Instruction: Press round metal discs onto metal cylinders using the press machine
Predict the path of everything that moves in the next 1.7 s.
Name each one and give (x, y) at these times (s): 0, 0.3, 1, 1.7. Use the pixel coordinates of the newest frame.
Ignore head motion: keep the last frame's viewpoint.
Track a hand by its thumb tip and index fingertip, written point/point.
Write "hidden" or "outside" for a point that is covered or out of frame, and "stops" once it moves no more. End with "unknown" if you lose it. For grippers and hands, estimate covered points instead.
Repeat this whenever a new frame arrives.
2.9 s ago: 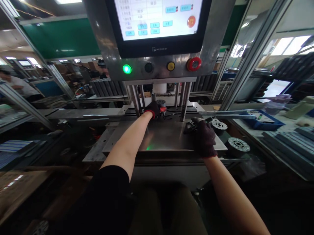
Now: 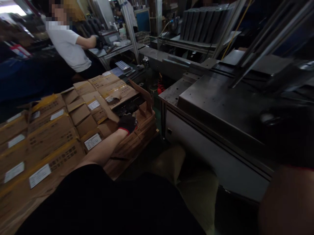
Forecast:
slotted metal cylinder: hidden (157, 100) (195, 100) (238, 100)
black marker pen: hidden hidden (304, 113) (287, 128)
left hand: (136, 121)/(133, 115) (172, 101)/(163, 77) unknown

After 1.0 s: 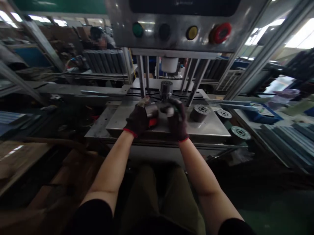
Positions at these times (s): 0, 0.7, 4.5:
slotted metal cylinder: (122, 126) (152, 111) hidden
black marker pen: (175, 110) (175, 120) hidden
right hand: (165, 108)/(163, 104) (161, 114)/(160, 112) (200, 107)/(209, 98)

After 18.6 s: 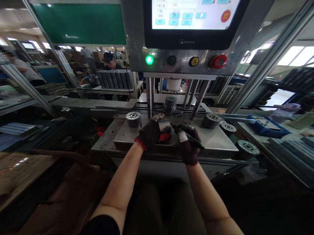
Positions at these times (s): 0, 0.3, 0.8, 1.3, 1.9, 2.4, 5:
black marker pen: (189, 137) (188, 139) (186, 142) (185, 142) (182, 141) (183, 139) hidden
left hand: (170, 134)/(167, 118) (170, 134)/(167, 119) (169, 133)/(165, 115) (167, 133)/(166, 115) (169, 134)/(168, 119) (169, 132)/(168, 121) (169, 133)/(162, 113)
right hand: (177, 129)/(179, 128) (175, 132)/(177, 130) (173, 135)/(173, 136) (172, 135)/(172, 135) (169, 135)/(170, 135) (169, 132)/(170, 132) (167, 110)/(174, 100)

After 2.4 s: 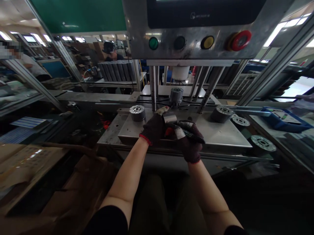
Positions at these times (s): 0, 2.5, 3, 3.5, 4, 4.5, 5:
slotted metal cylinder: (177, 96) (176, 95) (175, 96) (176, 94) (196, 127) (197, 123) (195, 120)
left hand: (174, 126)/(174, 114) (174, 128)/(167, 106) (173, 130)/(164, 106) (172, 129)/(165, 108) (179, 123)/(171, 106) unknown
right hand: (175, 126)/(176, 127) (173, 102)/(181, 92) (169, 94)/(178, 87) (170, 91)/(179, 85) (186, 127)/(199, 117) (184, 129)/(196, 116) (183, 128)/(194, 115)

